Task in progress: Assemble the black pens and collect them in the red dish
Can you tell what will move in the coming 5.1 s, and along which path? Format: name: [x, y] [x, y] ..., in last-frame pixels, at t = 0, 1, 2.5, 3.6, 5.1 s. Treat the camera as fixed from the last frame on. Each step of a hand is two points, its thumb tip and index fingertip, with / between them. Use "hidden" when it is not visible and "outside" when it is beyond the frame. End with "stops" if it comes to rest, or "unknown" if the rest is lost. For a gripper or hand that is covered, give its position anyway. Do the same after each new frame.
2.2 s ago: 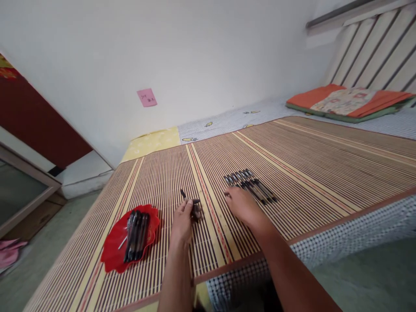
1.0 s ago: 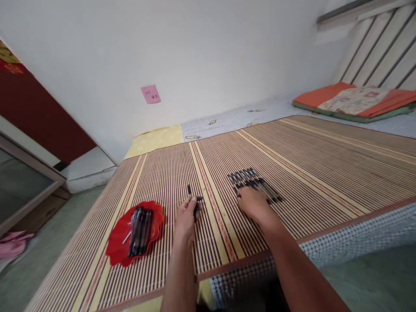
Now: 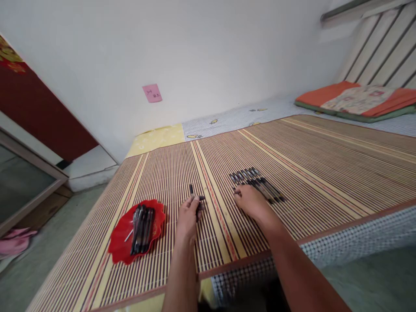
black pen barrel: [194, 198] [196, 198] [211, 202] [218, 202] [222, 208]
thin pen refill: hidden [220, 193] [229, 191] [235, 182] hidden
left hand: [202, 194]/[202, 199] [209, 198]/[206, 200] [213, 194]/[221, 196] [222, 201]/[225, 198] [225, 202]/[229, 199]
right hand: [239, 195]/[238, 197] [226, 198]/[227, 202] [234, 173]/[234, 175] [252, 163]/[251, 163] [228, 184]/[224, 184]

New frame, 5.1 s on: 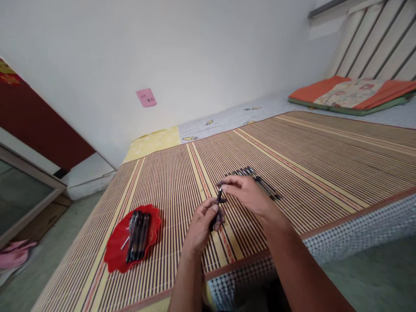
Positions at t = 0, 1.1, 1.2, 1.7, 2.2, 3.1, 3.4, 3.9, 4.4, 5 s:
black pen barrel: [216, 211] [216, 210] [216, 210] [216, 210] [216, 210] [217, 210] [217, 210] [218, 209] [202, 205] [196, 205]
left hand: [219, 204]/[224, 200] [219, 204]/[225, 202] [219, 204]/[225, 201] [219, 204]/[224, 201] [219, 204]/[225, 201] [220, 204]/[225, 202] [220, 204]/[225, 202] [222, 205]/[226, 204] [207, 198]/[205, 199] [200, 198]/[198, 198]
right hand: [221, 186]/[218, 186] [221, 186]/[220, 188] [220, 183]/[222, 188] [221, 185]/[219, 186] [221, 185]/[217, 186] [221, 184]/[218, 186] [221, 183]/[222, 189] [220, 185]/[222, 190] [241, 177]/[235, 172] [229, 185]/[224, 183]

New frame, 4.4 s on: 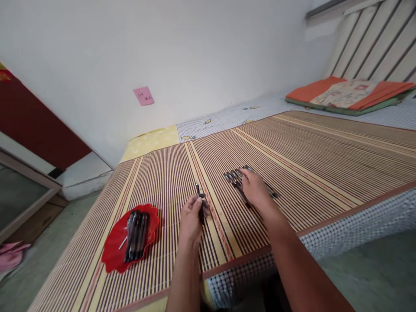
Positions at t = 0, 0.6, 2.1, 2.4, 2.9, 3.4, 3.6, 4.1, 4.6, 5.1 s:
black pen barrel: [200, 204] [195, 204] [207, 204] [208, 201] [207, 200] [119, 231] [118, 231] [125, 235] [123, 232] [135, 228]
black pen cap: [227, 177] [221, 180] [220, 174] [212, 182] [212, 185] [122, 216] [120, 217] [121, 218] [123, 218] [138, 215]
left hand: [206, 197]/[204, 198] [198, 198]/[197, 198] [209, 200]/[211, 199] [211, 202]/[211, 199] [211, 203]/[207, 197] [130, 229]/[130, 227] [121, 232]/[123, 232] [129, 233]/[131, 235] [127, 232]/[127, 232] [138, 230]/[137, 227]
right hand: [240, 176]/[233, 171] [228, 184]/[222, 182] [215, 176]/[218, 177] [210, 186]/[211, 185] [208, 189]/[211, 191] [232, 221]/[230, 220] [246, 264]/[244, 267] [250, 292]/[250, 299] [241, 295]/[241, 303] [244, 292]/[244, 299]

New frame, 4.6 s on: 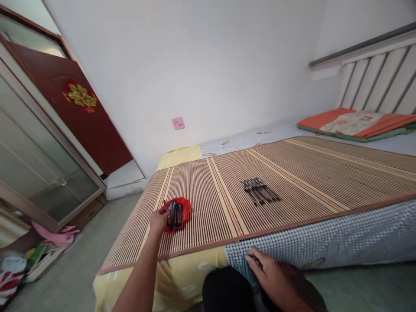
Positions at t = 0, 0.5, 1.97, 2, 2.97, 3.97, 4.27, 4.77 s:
black pen barrel: [166, 212] [174, 210] [172, 210] [172, 210] hidden hidden hidden hidden
black pen cap: [165, 204] [175, 203] [173, 203] [173, 203] hidden hidden hidden hidden
black pen barrel: [252, 198] [252, 198] [252, 198] [252, 198] hidden [252, 196] [251, 195] [243, 201]
right hand: [247, 255]/[248, 263] [250, 256]/[250, 263] [249, 257]/[250, 264] [249, 257]/[250, 264] [250, 256]/[250, 263] [253, 190]/[253, 192] [253, 199]/[255, 200] [250, 205]/[250, 206]

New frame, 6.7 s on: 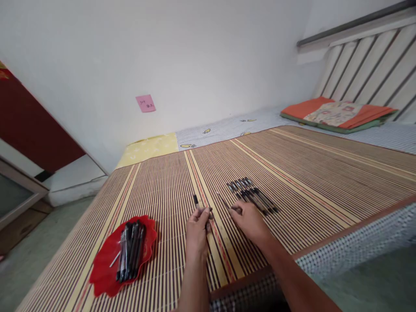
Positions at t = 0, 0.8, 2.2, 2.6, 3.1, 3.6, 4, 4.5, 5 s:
black pen barrel: [199, 210] [207, 210] [215, 211] [216, 212] [215, 211] [216, 213] [216, 213] [218, 215] [220, 214]
thin pen refill: [228, 206] [217, 202] [237, 183] [239, 184] [239, 185] hidden hidden hidden hidden
left hand: [211, 207]/[210, 210] [220, 210]/[219, 210] [213, 206]/[219, 206] [213, 207]/[217, 207] [215, 209]/[217, 207] [216, 206]/[220, 209] [217, 207]/[220, 208] [219, 207]/[225, 212] [220, 207]/[227, 213]
right hand: [231, 210]/[231, 214] [218, 191]/[214, 191] [254, 167]/[255, 167] [256, 167]/[257, 167] [254, 168]/[252, 167] [230, 186]/[225, 184] [230, 185]/[222, 183] stops

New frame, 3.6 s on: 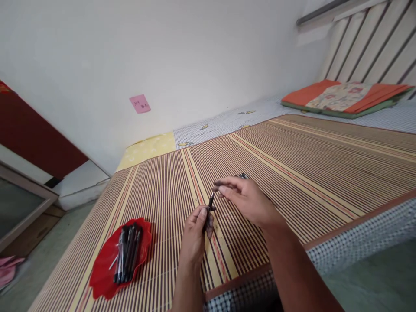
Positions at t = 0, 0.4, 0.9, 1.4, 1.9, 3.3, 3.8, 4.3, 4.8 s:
black pen barrel: [208, 214] [208, 214] [210, 216] [211, 216] [212, 216] [212, 216] [212, 217] [213, 217] [216, 220]
left hand: [207, 208]/[213, 209] [208, 208]/[213, 209] [210, 208]/[217, 213] [210, 208]/[219, 214] [211, 208]/[220, 213] [212, 208]/[219, 214] [212, 208]/[220, 213] [212, 209]/[219, 214] [217, 213]/[219, 213]
right hand: [219, 187]/[214, 185] [219, 186]/[212, 184] [220, 186]/[210, 181] [218, 187]/[208, 184] [216, 191]/[211, 189] [214, 187]/[213, 189] [214, 186]/[214, 190] [214, 188]/[213, 192] [214, 191]/[214, 195]

